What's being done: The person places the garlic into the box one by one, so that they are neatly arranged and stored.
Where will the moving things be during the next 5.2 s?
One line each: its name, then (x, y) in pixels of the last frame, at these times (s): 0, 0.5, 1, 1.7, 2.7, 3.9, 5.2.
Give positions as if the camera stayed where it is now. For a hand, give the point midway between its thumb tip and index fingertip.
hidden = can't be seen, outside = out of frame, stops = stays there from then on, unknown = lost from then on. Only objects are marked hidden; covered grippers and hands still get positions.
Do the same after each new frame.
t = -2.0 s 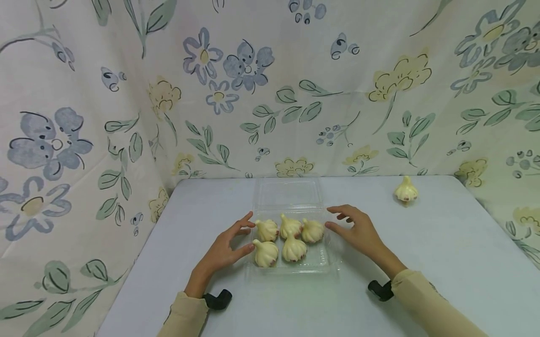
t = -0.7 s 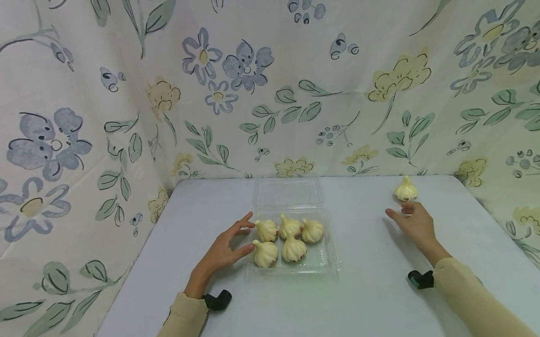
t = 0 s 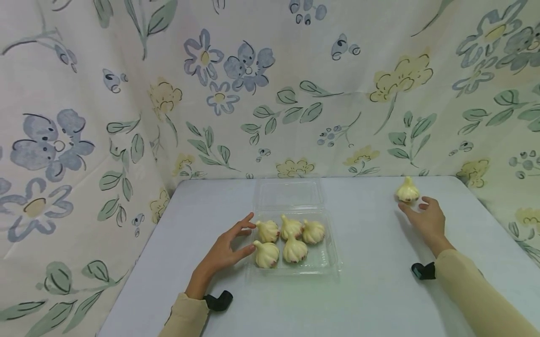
garlic bulb: (408, 192) (408, 192) (408, 192) (408, 192) (405, 193) (387, 199) (344, 215)
right hand: (417, 201) (415, 193) (411, 192) (412, 193) (407, 193) (389, 200) (345, 217)

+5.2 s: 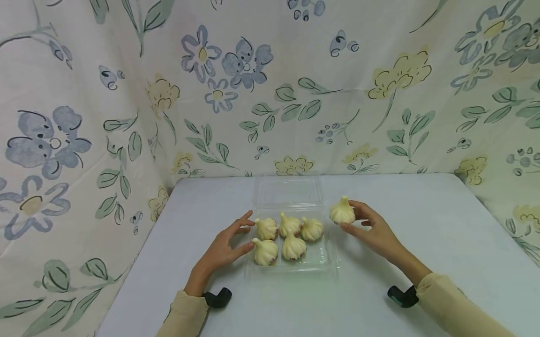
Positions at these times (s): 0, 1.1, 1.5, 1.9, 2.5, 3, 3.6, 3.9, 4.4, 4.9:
garlic bulb: (343, 213) (322, 229) (316, 240) (315, 245) (316, 250) stops
right hand: (344, 214) (325, 231) (317, 243) (315, 248) (314, 250) (313, 244) (329, 205) (329, 198) (321, 192) (320, 191)

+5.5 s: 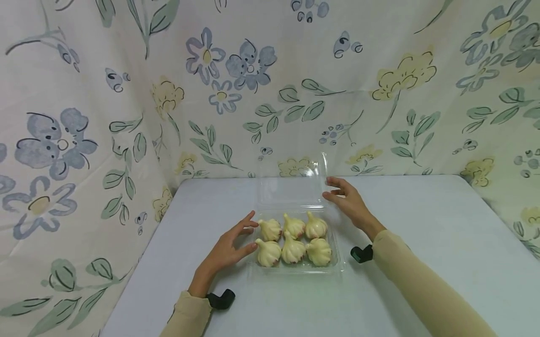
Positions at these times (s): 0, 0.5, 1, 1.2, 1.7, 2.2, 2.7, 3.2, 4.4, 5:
left hand: (256, 237) (257, 237) (257, 236) (257, 237) (257, 236) (254, 231) (252, 233) (241, 225) (251, 258) (249, 263)
right hand: (325, 187) (329, 190) (331, 202) (333, 207) (337, 218) (337, 224) (341, 227) (340, 230) (338, 249) (337, 256)

